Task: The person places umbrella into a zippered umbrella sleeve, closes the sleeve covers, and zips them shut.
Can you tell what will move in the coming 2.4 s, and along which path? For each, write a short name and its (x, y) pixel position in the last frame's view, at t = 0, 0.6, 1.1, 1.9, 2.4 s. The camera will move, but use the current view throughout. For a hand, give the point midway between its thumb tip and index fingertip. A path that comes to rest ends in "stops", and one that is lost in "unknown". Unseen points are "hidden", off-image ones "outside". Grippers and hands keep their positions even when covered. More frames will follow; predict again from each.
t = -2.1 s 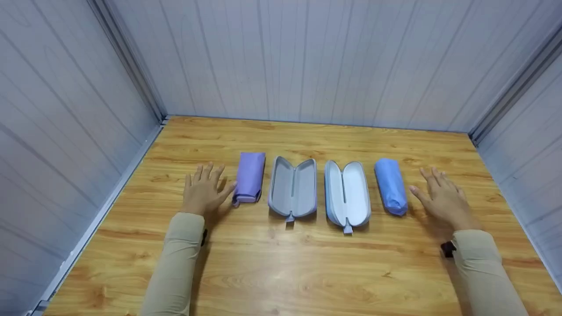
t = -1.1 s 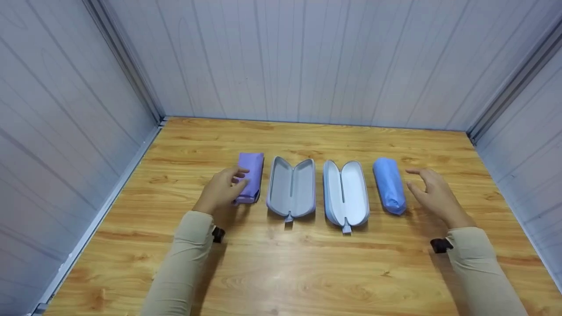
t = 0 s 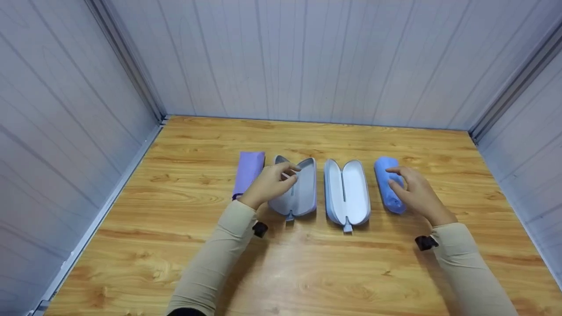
left hand: (297, 171) (331, 172) (331, 179) (327, 181) (334, 181)

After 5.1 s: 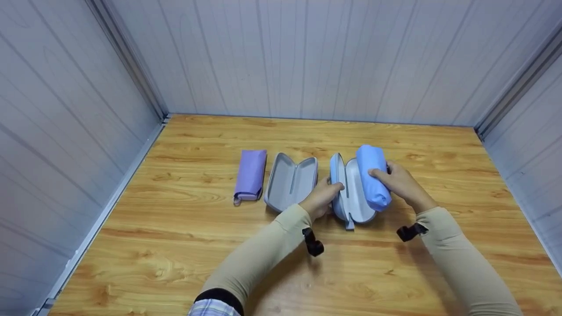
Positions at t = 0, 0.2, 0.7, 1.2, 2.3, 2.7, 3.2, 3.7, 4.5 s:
blue folded umbrella: (373, 177) (370, 180) (367, 184) (366, 187) (369, 189) (374, 191) hidden hidden hidden
light blue zippered umbrella case: (352, 190) (352, 190) (353, 189) (357, 188) (359, 187) (361, 187) (363, 187) stops
left hand: (337, 179) (337, 179) (338, 178) (341, 176) (347, 174) (349, 174) (357, 176) (362, 178) (366, 184)

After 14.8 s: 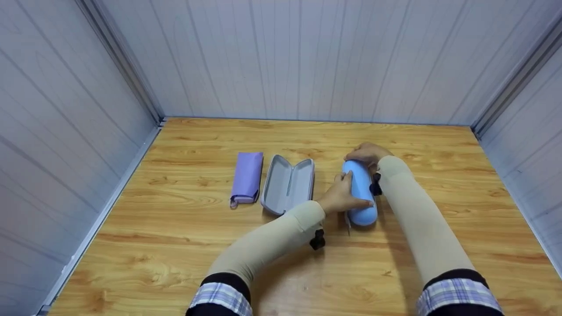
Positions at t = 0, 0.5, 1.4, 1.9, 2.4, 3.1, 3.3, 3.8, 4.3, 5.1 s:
right hand: (345, 156) (342, 156) (354, 154) (362, 153) (361, 158) (358, 158) (359, 158) (364, 163) (366, 166) (368, 171)

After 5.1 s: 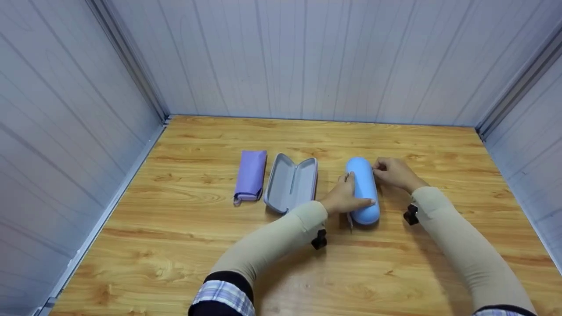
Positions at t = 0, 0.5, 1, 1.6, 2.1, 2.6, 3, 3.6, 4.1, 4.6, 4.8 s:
right hand: (371, 170) (373, 176) (376, 179) (374, 170) (375, 178) (377, 188) (377, 191) (379, 202) (381, 212) (382, 216) (382, 217)

